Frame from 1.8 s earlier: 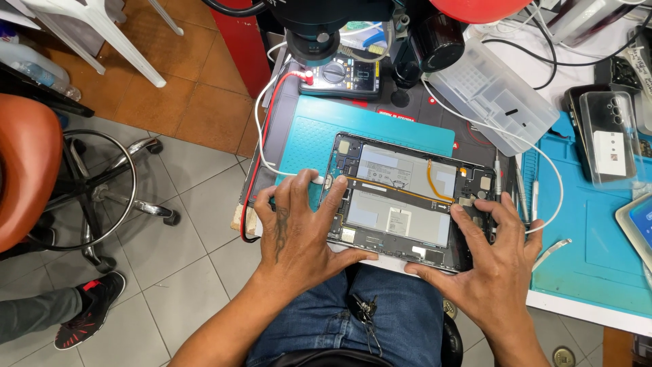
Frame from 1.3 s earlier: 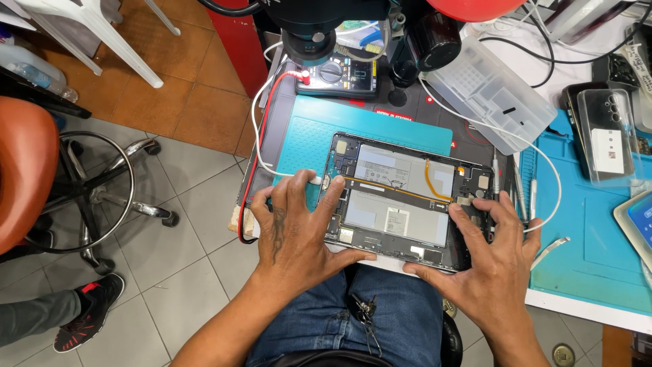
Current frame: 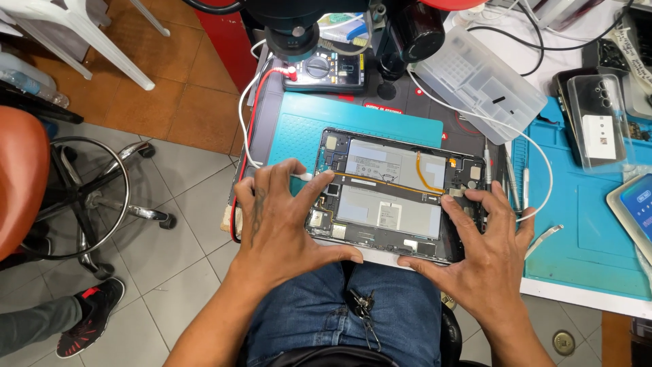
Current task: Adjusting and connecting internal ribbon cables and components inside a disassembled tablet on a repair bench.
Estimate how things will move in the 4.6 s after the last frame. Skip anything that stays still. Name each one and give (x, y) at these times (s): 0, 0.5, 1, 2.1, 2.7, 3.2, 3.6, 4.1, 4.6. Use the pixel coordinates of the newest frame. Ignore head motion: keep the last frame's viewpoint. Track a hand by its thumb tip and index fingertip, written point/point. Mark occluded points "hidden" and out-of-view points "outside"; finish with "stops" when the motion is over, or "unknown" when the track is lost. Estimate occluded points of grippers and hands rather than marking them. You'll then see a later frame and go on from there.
right hand: (401, 266)/(442, 202) (404, 272)/(444, 201) (414, 273)/(446, 201) (406, 271)/(447, 199) (408, 271)/(448, 201) (416, 260)/(462, 194) (413, 251)/(460, 182) (409, 242)/(455, 178) (413, 236)/(455, 173)

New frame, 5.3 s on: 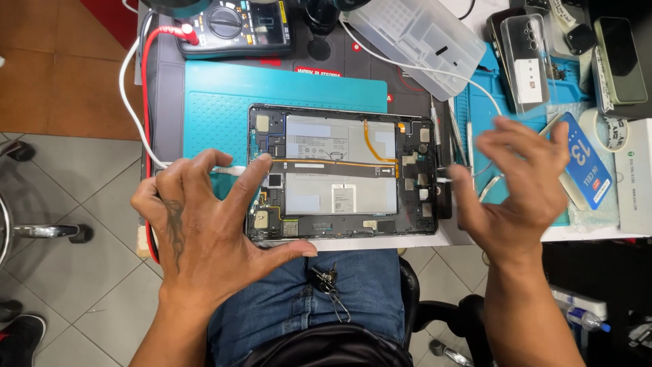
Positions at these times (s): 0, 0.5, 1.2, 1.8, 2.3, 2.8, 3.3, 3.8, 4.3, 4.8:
left hand: (318, 258)/(267, 164) (350, 159)/(356, 171) (361, 125)/(403, 136) (373, 138)/(393, 129) (371, 142)/(396, 131) (386, 122)/(388, 127) (378, 134)/(370, 135) (368, 133)/(387, 118) (376, 133)/(389, 117) (386, 133)/(387, 122)
right hand: (454, 161)/(475, 146) (473, 207)/(484, 200) (459, 267)/(468, 257) (450, 269)/(461, 258) (414, 169)/(409, 152) (417, 155)/(414, 158) (416, 154)/(417, 155) (414, 153)/(421, 154) stops

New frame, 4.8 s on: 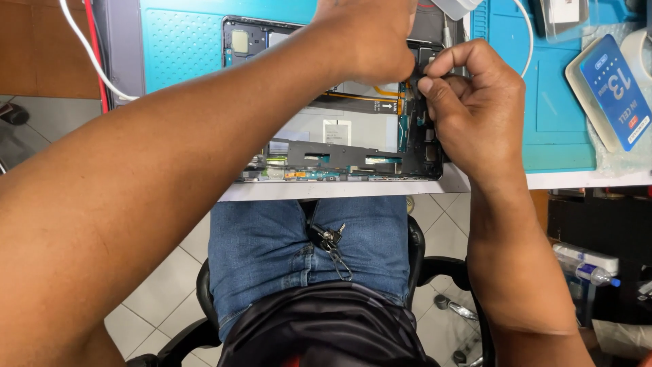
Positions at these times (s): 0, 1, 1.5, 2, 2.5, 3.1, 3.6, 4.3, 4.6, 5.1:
opened tablet: (334, 106) (334, 106) (329, 96) (310, 118) (289, 126) (297, 130) stops
black plastic inner frame: (418, 114) (410, 123) (410, 123) (396, 157) (353, 181) (356, 186) (356, 181) stops
white charging cable: (92, 56) (92, 56) (92, 56) (92, 56) (92, 56) (92, 56) (92, 56) (164, 32) (176, 37) (150, 26)
left hand: (393, 61)/(395, 48) (375, 163)/(366, 113) (353, 187)/(340, 161) (335, 178)/(353, 183) (282, 195)/(309, 198) (299, 216)/(303, 199) (327, 225)/(317, 225) (160, 39)/(176, 15) (161, 12)/(161, 27) (141, 34)/(152, 6)
right hand: (424, 79)/(437, 79) (469, 118)/(474, 111) (439, 198)/(456, 178) (412, 223)/(423, 196) (344, 251)/(356, 239) (389, 224)/(378, 204) (366, 231)/(360, 211) (365, 228)/(360, 223) (359, 224)/(363, 222) (365, 229)/(370, 228)

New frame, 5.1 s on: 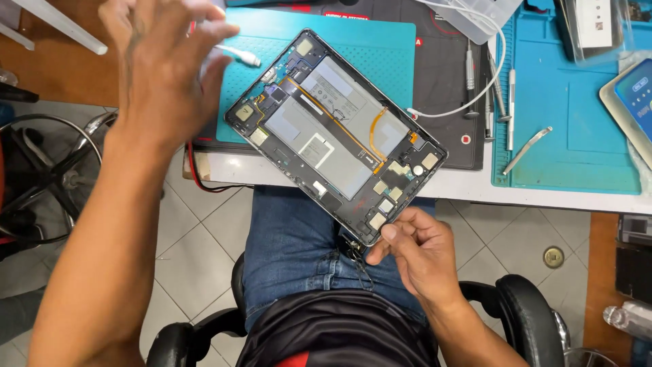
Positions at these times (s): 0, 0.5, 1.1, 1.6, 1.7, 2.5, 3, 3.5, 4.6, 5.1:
opened tablet: (336, 137) (334, 135) (327, 132) (319, 124) (318, 123) (356, 125) (368, 162) (371, 172) (358, 106) (358, 106)
black plastic inner frame: (382, 181) (380, 182) (355, 207) (354, 206) (354, 207) (383, 164) (408, 117) (437, 117) (404, 114) (385, 121)
white charging cable: (232, 51) (207, 49) stops
left hand: (225, 58)/(236, 37) (331, 229)/(335, 183) (324, 208)/(319, 191) (323, 220)/(329, 181) (324, 219)/(330, 182) (363, 160)/(354, 148) (401, 104)/(374, 98) (441, 91)/(403, 57) (397, 130)/(386, 143) (402, 140)/(392, 148)
right hand: (387, 230)/(391, 229) (391, 240)/(402, 214) (363, 266)/(369, 188) (373, 266)/(373, 185) (375, 267)/(373, 188) (466, 186)/(506, 156) (430, 189)/(438, 177) (434, 154)/(433, 146) (438, 131)/(441, 127) (443, 135)/(443, 133)

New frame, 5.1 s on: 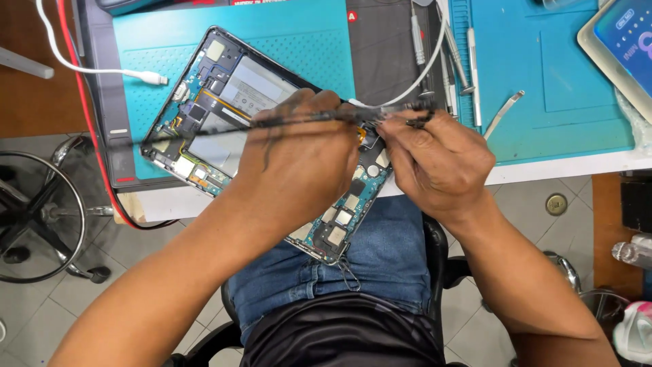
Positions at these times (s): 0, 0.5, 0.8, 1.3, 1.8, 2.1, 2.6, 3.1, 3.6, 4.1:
black plastic inner frame: (321, 116) (319, 104) (329, 67) (313, 86) (308, 102) (314, 86) (314, 89) (322, 94) (332, 84) (332, 84)
left hand: (343, 136)/(334, 148) (341, 136)/(330, 148) (342, 135)/(333, 139) (340, 131)/(336, 140) (336, 120)/(319, 140) (336, 124)/(322, 150) (333, 128)/(325, 148) (337, 126)/(316, 154) (332, 125)/(334, 138) (332, 122)/(304, 149)
right hand: (388, 123)/(385, 123) (382, 124)/(386, 119) stops

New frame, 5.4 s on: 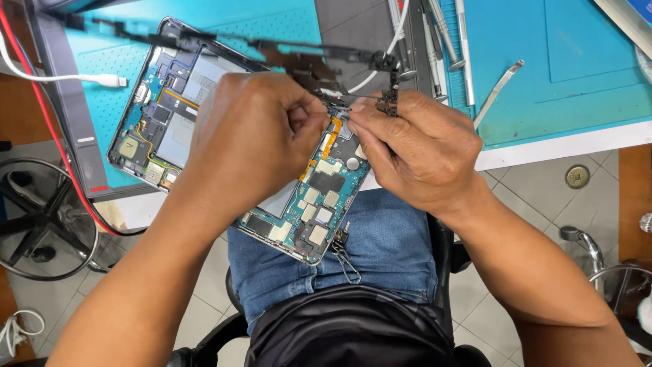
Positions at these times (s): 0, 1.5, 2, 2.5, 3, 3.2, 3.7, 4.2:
black plastic inner frame: (301, 63) (297, 71) (288, 70) (295, 74) (306, 77) (346, 70) (365, 56) (385, 42)
flat metal pry tool: (497, 92) (497, 92) (497, 92) (497, 92) (497, 92) (497, 92) (497, 92) (484, 117)
left hand: (316, 114)/(303, 131) (316, 110)/(301, 130) (308, 113)/(299, 139) (307, 119)/(306, 128) (318, 110)/(300, 123) (325, 104)/(312, 120) (320, 98)/(315, 107) (330, 96)/(300, 106)
right hand: (354, 114)/(355, 111) (352, 116)/(353, 113) (350, 118)/(352, 111) (352, 118)/(354, 116) (354, 119)/(355, 115) (362, 150)/(359, 143) (465, 128)/(480, 97) (493, 112)/(486, 118)

